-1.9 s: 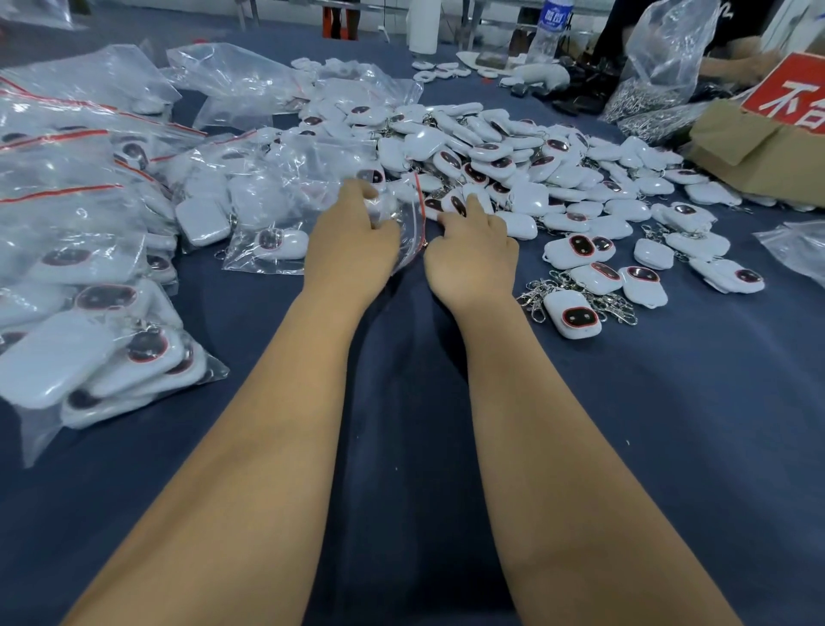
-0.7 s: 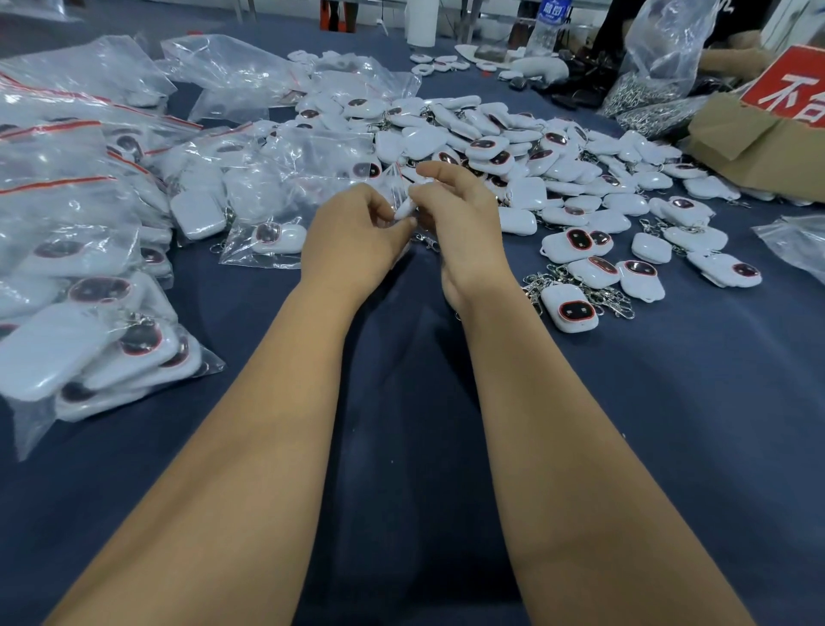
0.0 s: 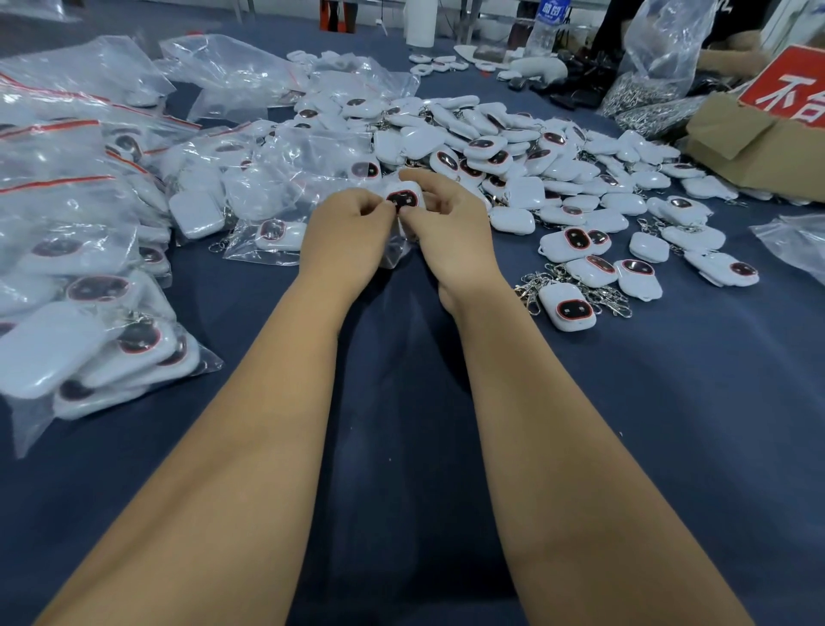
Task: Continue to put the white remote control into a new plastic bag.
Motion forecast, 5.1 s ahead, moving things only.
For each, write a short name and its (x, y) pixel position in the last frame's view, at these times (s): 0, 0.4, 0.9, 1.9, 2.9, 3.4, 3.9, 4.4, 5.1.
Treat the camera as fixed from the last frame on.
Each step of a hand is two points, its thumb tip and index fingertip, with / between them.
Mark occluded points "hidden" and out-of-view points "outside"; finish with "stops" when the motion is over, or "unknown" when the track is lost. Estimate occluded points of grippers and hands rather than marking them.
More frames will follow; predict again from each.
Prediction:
clear zip bag with red seal: (307, 230) (305, 230) (304, 229) (303, 230) (303, 231) (303, 228) (324, 197) (352, 182) (378, 225)
white keychain remote: (404, 201) (411, 206) (403, 208) (405, 208) (414, 204) (412, 187) (386, 199) hidden hidden
left hand: (386, 202)/(395, 224) (393, 195)/(400, 216) (387, 194)/(398, 209) (400, 202)/(403, 205) (378, 215)/(364, 181) (368, 214)/(389, 208) (352, 157)/(369, 165) (307, 144)/(316, 146) (401, 230)/(416, 210)
right hand: (406, 218)/(400, 177) (410, 228)/(410, 185) (413, 219)/(399, 197) (411, 234)/(392, 197) (418, 231)/(409, 188) (404, 209)/(423, 185) (378, 208)/(390, 192) (445, 201)/(431, 121) (468, 230)/(480, 225)

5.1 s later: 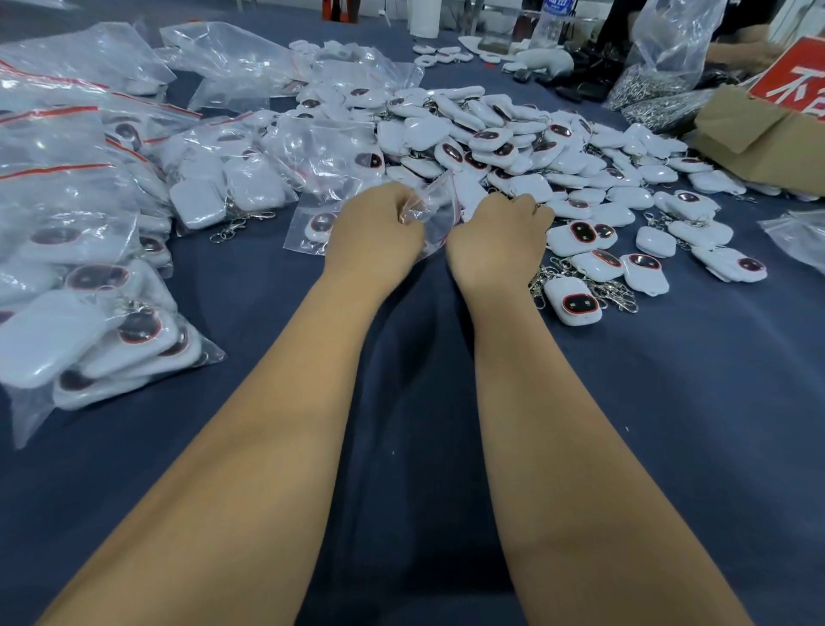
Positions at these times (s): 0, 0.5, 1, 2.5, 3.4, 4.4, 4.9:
clear zip bag with red seal: (380, 217) (293, 216) (302, 214) stops
white keychain remote: (516, 210) (420, 184) (422, 168) (408, 198) (406, 196) (426, 188) (415, 167)
left hand: (405, 222)/(419, 202) (358, 194)/(372, 193) (362, 202)/(383, 163) (400, 194)/(408, 209) (400, 192)/(403, 209) (386, 181)/(400, 197) (376, 185)/(391, 192)
right hand: (472, 223)/(484, 218) (439, 165)/(419, 182) (407, 186)/(421, 187) (410, 205)/(405, 203) (408, 201)/(393, 191) (426, 202)/(423, 188) (404, 183)/(419, 167)

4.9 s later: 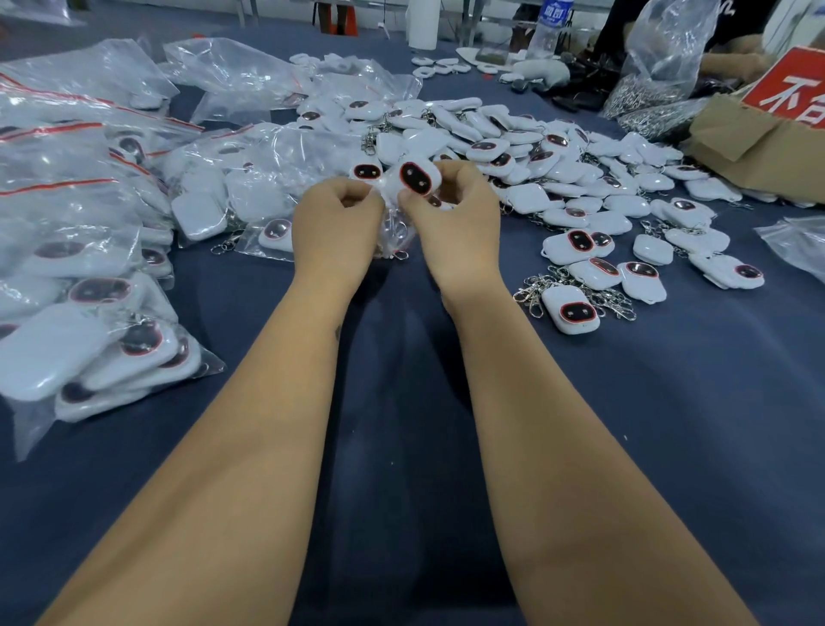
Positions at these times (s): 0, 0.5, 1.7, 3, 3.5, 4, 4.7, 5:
clear zip bag with red seal: (307, 230) (302, 217) (357, 224) (340, 204) (330, 231) (314, 233) (306, 236) (307, 236)
white keychain remote: (412, 179) (373, 194) hidden hidden hidden hidden hidden hidden
white keychain remote: hidden hidden hidden (453, 231) (457, 165) (428, 188) (416, 202) (415, 203)
white keychain remote: (570, 308) (570, 308) (477, 273) hidden hidden hidden hidden hidden
left hand: (375, 196)/(390, 203) (389, 178)/(397, 174) (382, 192)/(395, 196) (320, 201)/(319, 181) (388, 210)/(419, 199) (387, 199)/(400, 221) (382, 215)/(393, 225) (400, 202)/(404, 215)
right hand: (403, 194)/(417, 178) (392, 205)/(366, 205) (499, 170)/(481, 158) (463, 255)/(448, 227) (459, 177)/(454, 160) (411, 213)/(413, 193) (413, 226)/(405, 193) (407, 220)/(402, 194)

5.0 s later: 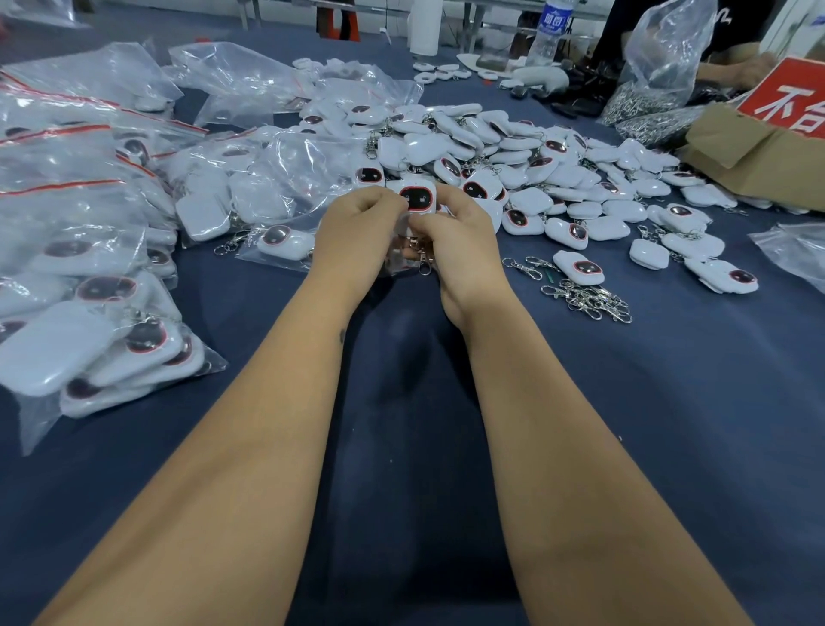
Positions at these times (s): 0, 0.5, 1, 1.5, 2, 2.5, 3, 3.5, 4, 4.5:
clear zip bag with red seal: (309, 238) (310, 238) (311, 236) (317, 234) (312, 231) (323, 221) (346, 212) (346, 213) (324, 238) (312, 233)
white keychain remote: (415, 207) (418, 209) (415, 208) (428, 180) (412, 196) (388, 214) hidden hidden hidden hidden
white keychain remote: hidden hidden hidden hidden hidden hidden (422, 226) (417, 235) (446, 229) (433, 180)
left hand: (401, 205)/(404, 218) (407, 208)/(409, 219) (408, 202)/(405, 221) (384, 195)/(408, 197) (379, 210)/(394, 203) (380, 174)/(394, 172) (353, 172)/(367, 172) (340, 172)/(352, 169) (394, 223)/(420, 216) (382, 215)/(412, 209)
right hand: (407, 222)/(403, 197) (420, 210)/(411, 203) (419, 220)/(409, 203) (421, 194)/(426, 180) (412, 195)/(418, 190) (407, 214)/(412, 194) (452, 220)/(446, 181) (421, 244)/(421, 213) (434, 239)/(442, 210) (422, 196)/(435, 180)

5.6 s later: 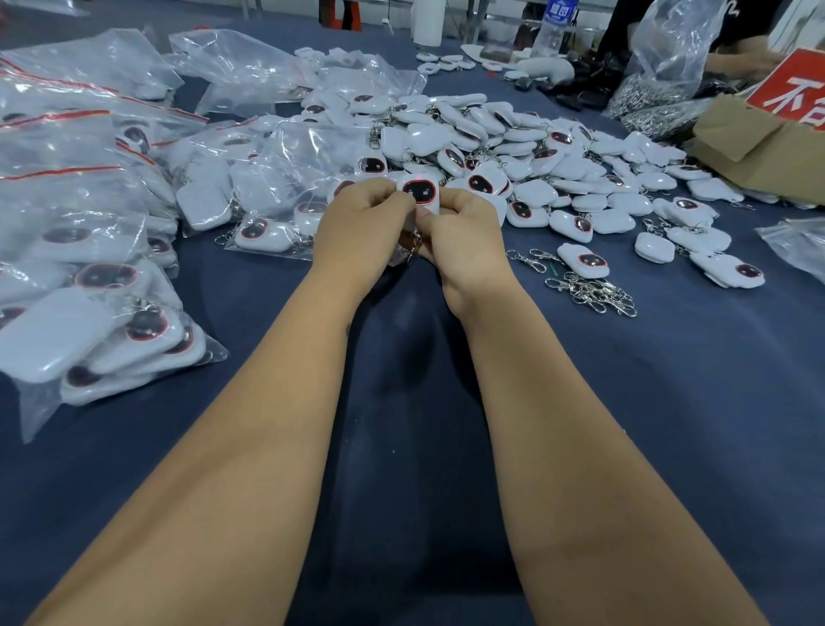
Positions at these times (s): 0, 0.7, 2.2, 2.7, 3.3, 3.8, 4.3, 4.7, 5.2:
clear zip bag with red seal: (309, 226) (309, 226) (322, 226) (325, 203) (322, 226) (324, 236) (305, 221) (292, 225) (292, 225)
white keychain remote: (420, 200) (421, 204) (456, 168) (391, 203) hidden hidden hidden hidden hidden
white keychain remote: hidden hidden hidden hidden (460, 193) (460, 214) (463, 194) (468, 193) (414, 192)
left hand: (408, 205)/(401, 225) (414, 206)/(410, 223) (396, 202)/(396, 183) (365, 154)/(380, 145) (419, 214)/(427, 197) (414, 238)/(419, 230) (411, 231)/(397, 209) (431, 186)/(444, 176) (402, 190)/(422, 175)
right hand: (416, 219)/(410, 206) (421, 209)/(417, 196) (439, 185)/(461, 171) (399, 198)/(389, 200) (460, 218)/(458, 191) (457, 222)/(473, 203) (457, 193)/(464, 191) (471, 182)/(473, 181) (420, 217)/(414, 189)

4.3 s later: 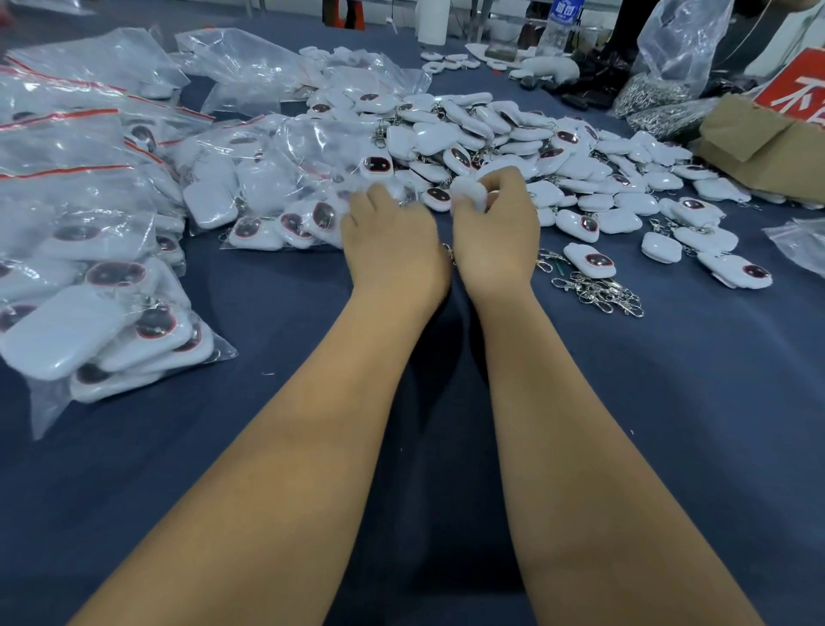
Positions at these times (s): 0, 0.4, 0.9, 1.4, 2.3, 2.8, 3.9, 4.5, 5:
white keychain remote: (469, 194) (475, 192) (421, 191) (477, 200) (591, 240) stops
white keychain remote: hidden hidden hidden (474, 232) (443, 201) (429, 183) (436, 196) (437, 198) (428, 197)
left hand: (417, 230)/(403, 208) (437, 185)/(451, 175) (409, 189)/(428, 174) (421, 201)/(433, 182) (413, 182)/(421, 167) (430, 205)/(433, 177) (424, 202)/(445, 171) (428, 188)/(447, 177) (422, 194)/(436, 177)
right hand: (463, 192)/(471, 190) (477, 181)/(480, 180) (426, 216)/(421, 188) (501, 211)/(487, 180) (433, 217)/(453, 171) (439, 208)/(419, 179) (437, 198)/(423, 197) (434, 193)/(420, 191) (430, 197)/(413, 197)

